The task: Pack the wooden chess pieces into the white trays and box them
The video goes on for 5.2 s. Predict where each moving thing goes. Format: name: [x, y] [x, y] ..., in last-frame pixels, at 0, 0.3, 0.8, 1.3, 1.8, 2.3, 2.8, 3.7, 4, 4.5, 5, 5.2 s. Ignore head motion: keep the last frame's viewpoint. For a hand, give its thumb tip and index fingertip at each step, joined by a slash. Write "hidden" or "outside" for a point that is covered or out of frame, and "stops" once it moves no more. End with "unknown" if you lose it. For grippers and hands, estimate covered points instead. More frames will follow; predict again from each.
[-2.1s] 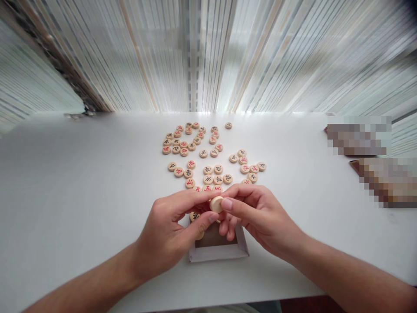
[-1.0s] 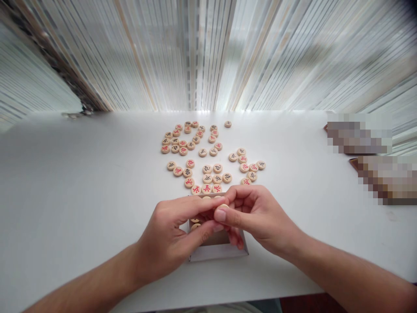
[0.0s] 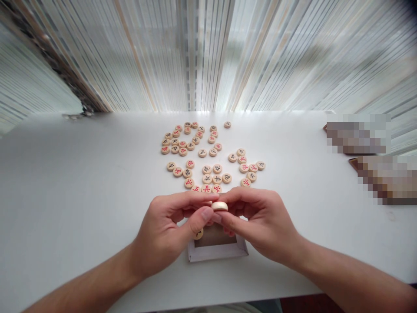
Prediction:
wooden chess piece with red cannon character: [220, 206] [215, 205] [211, 201] [217, 215] [212, 238] [208, 233] stops
wooden chess piece with red cannon character: [244, 168] [244, 168] [244, 168] [244, 168] [244, 168] [244, 168] [244, 168] [241, 170] [218, 204] [213, 206] [214, 207] [215, 208]
left hand: [212, 210]/[227, 200] [215, 213]/[217, 194] [216, 212]/[212, 193] [199, 193]/[206, 190] [195, 189]/[203, 187] [194, 190]/[203, 187] [195, 188]/[202, 186] [197, 191]/[203, 187] [211, 209]/[216, 200] [214, 210]/[219, 203] [215, 209]/[221, 201] [216, 209]/[225, 203]
right hand: [208, 223]/[212, 211] [217, 213]/[207, 202] [214, 210]/[210, 197] [219, 219]/[217, 218] [216, 241]/[213, 242] [211, 237]/[211, 240] [228, 221]/[226, 221] [239, 173]/[243, 171] [216, 208]/[218, 201] [214, 217]/[212, 199] [210, 225]/[214, 206] [210, 223]/[217, 208]

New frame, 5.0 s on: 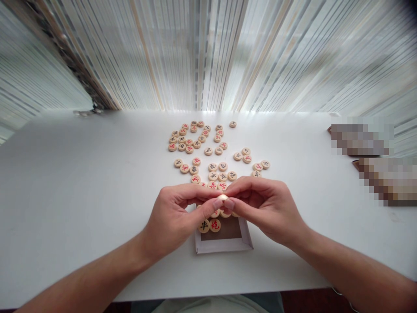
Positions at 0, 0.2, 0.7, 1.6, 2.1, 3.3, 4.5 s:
left hand: [224, 202]/[230, 195] [224, 203]/[233, 197] [223, 200]/[231, 188] [228, 204]/[230, 180] [222, 205]/[230, 188] stops
right hand: [220, 216]/[223, 199] [221, 214]/[226, 201] [223, 206]/[225, 195] [224, 196]/[216, 180] [224, 224]/[218, 184] [226, 219]/[215, 193] [227, 203]/[210, 195]

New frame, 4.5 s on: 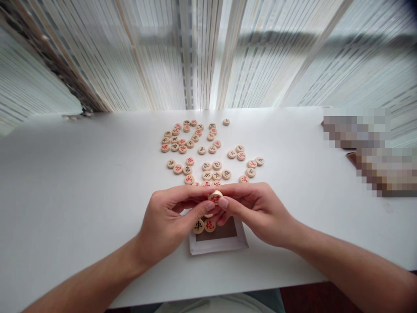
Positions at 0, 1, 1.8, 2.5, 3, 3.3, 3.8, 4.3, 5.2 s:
wooden chess piece with red cannon character: [216, 197] [217, 196] [215, 196] [217, 199] [224, 206] stops
left hand: [213, 206]/[220, 192] [214, 205]/[218, 188] [217, 198]/[223, 189] [217, 209]/[224, 189] [219, 217]/[233, 202] [220, 215]/[228, 198] [220, 217]/[228, 199] [218, 215]/[230, 199] [211, 211]/[219, 208]
right hand: [216, 204]/[200, 197] [219, 198]/[209, 182] [218, 207]/[212, 186] [215, 214]/[216, 208] [210, 221]/[221, 218] [219, 201]/[221, 216] [217, 215]/[224, 216] [215, 235]/[221, 214] [217, 217]/[214, 207]

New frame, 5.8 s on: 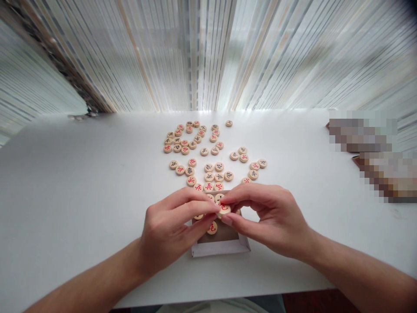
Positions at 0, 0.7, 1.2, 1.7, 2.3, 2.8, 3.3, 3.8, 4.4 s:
wooden chess piece with red cannon character: [224, 210] [217, 227] [210, 228] stops
left hand: [212, 211]/[220, 211] [200, 198]/[211, 197] [201, 198]/[214, 199] [201, 197]/[213, 198] [193, 184]/[200, 184] [195, 185]/[201, 185] stops
right hand: [222, 218]/[218, 206] [222, 226]/[216, 229] [214, 230]/[212, 236] [220, 221]/[221, 229] [271, 144]/[269, 157] [263, 148]/[261, 156] [258, 151]/[258, 159] [255, 154]/[255, 161] [261, 146]/[259, 153]

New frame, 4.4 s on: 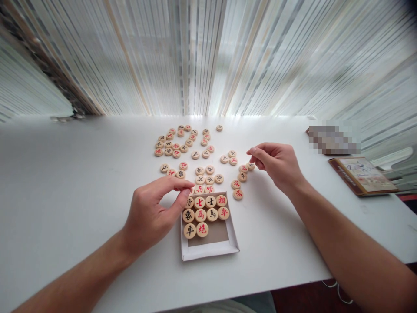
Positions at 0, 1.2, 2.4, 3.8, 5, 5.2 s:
wooden chess piece with black cannon character: [219, 179] [226, 173] [209, 210] [208, 203] [209, 206] [213, 206]
left hand: [186, 190]/[193, 188] [189, 192]/[196, 190] [208, 209]/[209, 207] [212, 212]/[215, 193] [211, 217]/[214, 200] [206, 214]/[216, 201]
right hand: [249, 149]/[247, 156] [225, 178]/[226, 173] [210, 220]/[204, 204] [209, 210]/[202, 191] [210, 224]/[199, 198] [209, 231]/[201, 201]

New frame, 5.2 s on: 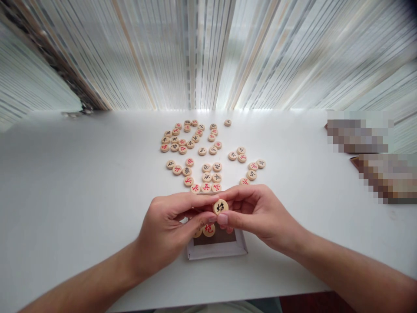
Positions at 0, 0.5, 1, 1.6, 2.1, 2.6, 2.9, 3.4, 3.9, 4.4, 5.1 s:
wooden chess piece with black cannon character: [221, 208] [223, 210] [220, 209] [219, 206] [219, 204] [217, 200] [216, 202] [217, 204] [219, 205] [217, 203] [218, 208]
left hand: [213, 214]/[225, 201] [218, 222]/[233, 205] [220, 220]/[226, 201] [213, 213]/[218, 202] [217, 216]/[221, 196] [219, 209]/[227, 190] [218, 212]/[227, 189] [215, 206]/[225, 197] [218, 218]/[228, 197] [217, 212]/[226, 190] [217, 220]/[224, 201]
right hand: [217, 234]/[208, 201] [218, 227]/[219, 215] [220, 221]/[208, 207] [220, 215]/[214, 198] [220, 217]/[213, 191] [223, 210]/[214, 189] [222, 216]/[219, 197] [220, 220]/[220, 204] [220, 216]/[220, 202] [221, 228]/[219, 199] [220, 234]/[218, 203]

